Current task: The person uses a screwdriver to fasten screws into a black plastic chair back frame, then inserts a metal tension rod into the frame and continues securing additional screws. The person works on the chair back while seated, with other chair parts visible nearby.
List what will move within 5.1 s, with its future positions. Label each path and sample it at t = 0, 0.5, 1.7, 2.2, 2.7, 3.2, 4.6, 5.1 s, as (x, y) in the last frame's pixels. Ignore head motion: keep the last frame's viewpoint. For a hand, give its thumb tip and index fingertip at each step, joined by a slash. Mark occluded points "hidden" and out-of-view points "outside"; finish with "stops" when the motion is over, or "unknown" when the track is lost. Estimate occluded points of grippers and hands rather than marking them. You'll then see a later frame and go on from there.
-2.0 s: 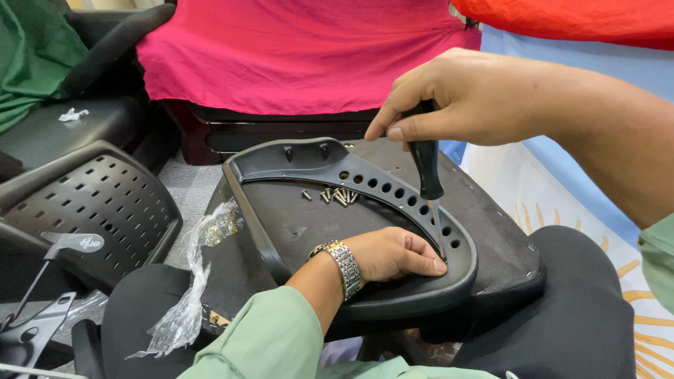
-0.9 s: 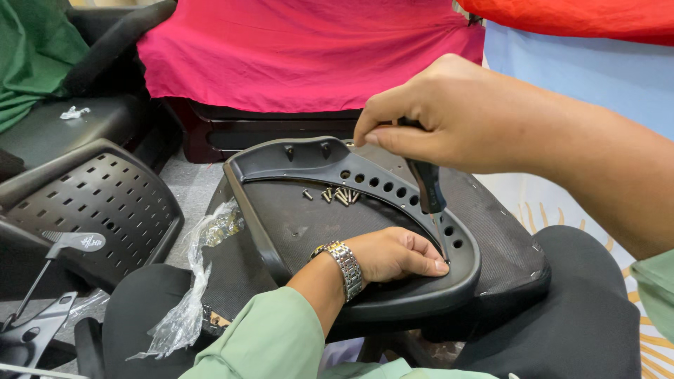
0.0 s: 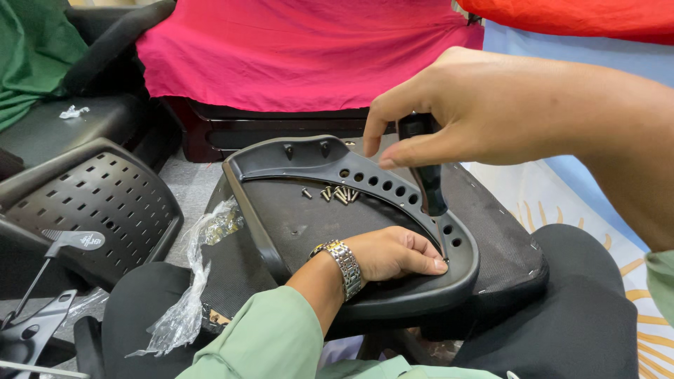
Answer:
black-handled screwdriver: (431, 193) (437, 189) (441, 196) (435, 188) (358, 178) hidden (310, 224) (301, 247)
black plastic loop frame with a row of holes: (380, 189) (381, 189) (382, 189) (379, 190) (355, 182) stops
left hand: (443, 267)/(443, 272) (444, 267)/(444, 272) (445, 271)/(444, 276) (445, 267)/(445, 274) (344, 185)/(376, 199) (310, 192)/(362, 188) (280, 165)/(279, 184) (274, 193)/(267, 204)
right hand: (401, 155)/(393, 149) (400, 145)/(405, 149) (428, 158)/(430, 150) (404, 143)/(434, 130) (360, 186)/(349, 179) (351, 230)/(353, 224) (305, 266)/(304, 264) (297, 287)/(299, 284)

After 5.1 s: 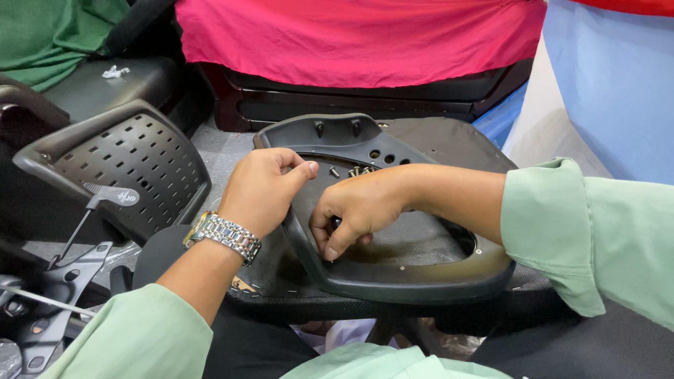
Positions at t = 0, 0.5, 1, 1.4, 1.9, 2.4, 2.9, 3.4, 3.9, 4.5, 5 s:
black-handled screwdriver: (336, 222) (333, 223) hidden hidden hidden (480, 190) (441, 151) (391, 100) (315, 142) (307, 154) (304, 163)
black plastic loop frame with a row of holes: (395, 161) (395, 161) (395, 161) (413, 171) (416, 158) (425, 166) (407, 153) (415, 170) (401, 167) (389, 165) (374, 271)
small silver screw: (325, 259) (323, 256) (323, 259) (327, 258) (320, 241) stops
left hand: (313, 165)/(305, 176) (315, 171)/(304, 177) (307, 168)/(296, 178) (274, 187)/(281, 256) (266, 156)/(300, 210) (274, 168)/(261, 238) (288, 178)/(268, 232) (291, 182)/(260, 234) stops
right hand: (330, 260)/(331, 259) (327, 261)/(326, 257) (326, 263)/(334, 260) (327, 264)/(341, 266) (334, 279)/(359, 258) (332, 286)/(359, 263) (359, 242)/(333, 229) (343, 78)/(326, 66) (272, 79)/(274, 61) (262, 91)/(268, 82) (265, 106)/(270, 97)

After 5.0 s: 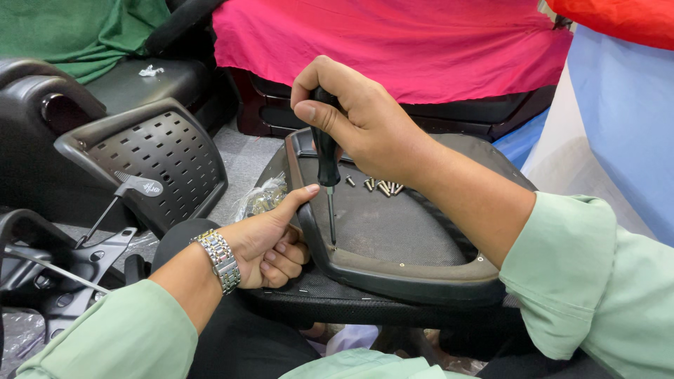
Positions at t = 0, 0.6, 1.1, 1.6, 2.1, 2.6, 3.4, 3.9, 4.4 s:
black-handled screwdriver: (327, 168) (313, 172) (308, 168) (316, 173) (319, 174) (324, 172) stops
black plastic loop frame with a row of holes: (384, 279) (383, 280) (412, 174) (426, 178) stops
right hand: (296, 112)/(302, 104) (270, 123)/(278, 114) (266, 122)/(254, 110) (284, 135)/(299, 119) (283, 128)/(310, 117) (294, 114)/(296, 110) (297, 118)/(278, 113) (303, 116)/(263, 111) (295, 117)/(265, 107)

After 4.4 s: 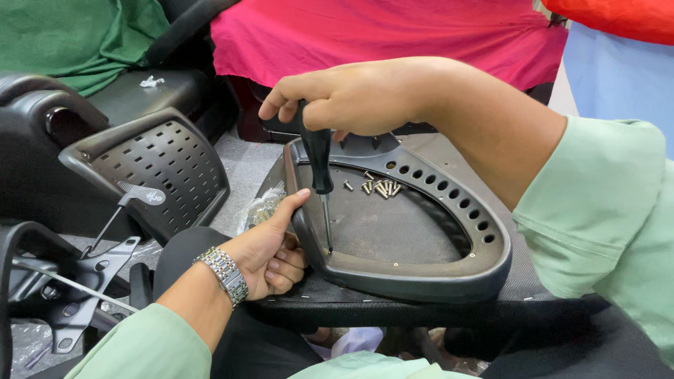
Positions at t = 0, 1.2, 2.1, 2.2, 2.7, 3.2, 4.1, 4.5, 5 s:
right hand: (291, 125)/(261, 116) (289, 132)/(301, 128) (283, 121)/(274, 124) (294, 125)/(301, 128) (293, 132)/(300, 131) (278, 129)/(277, 121) (293, 107)/(306, 112) (281, 113)/(290, 105) (276, 118)/(272, 99)

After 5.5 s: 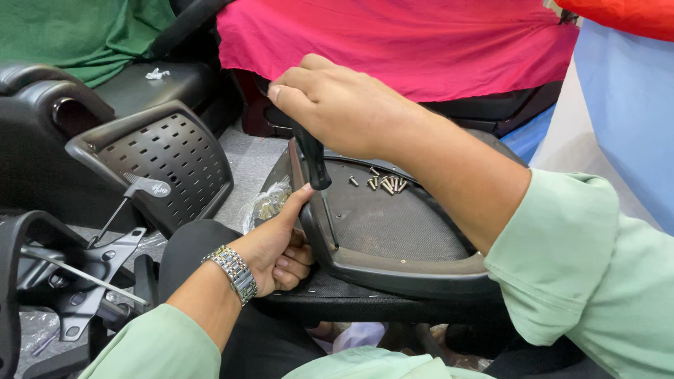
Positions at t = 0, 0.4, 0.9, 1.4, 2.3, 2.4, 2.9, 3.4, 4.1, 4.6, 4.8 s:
black-handled screwdriver: (318, 173) (325, 174) (324, 172) (324, 172) (323, 170) (322, 171) (324, 169) (325, 170) (328, 160) (494, 142) (512, 199)
black plastic loop frame with a row of holes: (390, 280) (392, 280) (393, 280) (392, 281) (393, 278) (391, 278) (391, 280) (392, 279) (393, 279) (429, 179) (437, 181)
left hand: (310, 186)/(291, 240) (311, 186)/(292, 241) (313, 186)/(292, 241) (313, 187)/(290, 239) (313, 185)/(290, 239) (313, 185)/(289, 238) (313, 186)/(291, 241) (312, 186)/(289, 242) (309, 187)/(311, 235) (301, 181)/(316, 226) (318, 190)/(314, 223)
right hand: (270, 102)/(277, 93) (290, 120)/(299, 110) (286, 121)/(299, 96) (295, 116)/(298, 97) (298, 119)/(292, 82) (298, 119)/(288, 82) (304, 122)/(288, 86) (305, 113)/(284, 81) (308, 125)/(311, 73) (434, 145)/(462, 142) (444, 184)/(462, 180)

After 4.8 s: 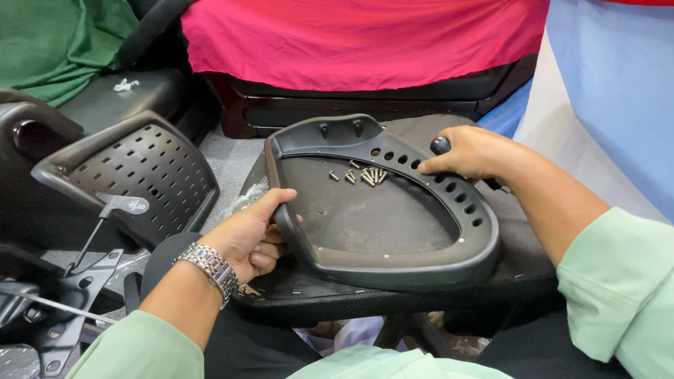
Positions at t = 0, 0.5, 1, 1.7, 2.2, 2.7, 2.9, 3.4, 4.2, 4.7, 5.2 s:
black-handled screwdriver: (487, 179) (503, 180) (479, 166) (424, 151) (225, 205) (141, 233) (118, 240) (173, 268) (130, 232) (129, 180) (165, 152)
black plastic loop frame with a row of holes: (411, 167) (427, 152) (417, 128) (88, 177) (59, 236) (37, 282) (36, 267) outside (43, 256) (28, 258) outside
left hand: (291, 188)/(290, 221) (289, 174)/(289, 200) (245, 148)/(241, 176) outside unknown
right hand: (419, 171)/(438, 165) (442, 151)/(450, 153) (431, 106)/(434, 119) (412, 162)/(415, 144) (149, 251)/(134, 229) (101, 290)/(100, 275) (101, 262)/(111, 236) (51, 243)/(85, 276) (13, 216)/(36, 228) (10, 151)/(30, 163) (29, 78)/(46, 101)

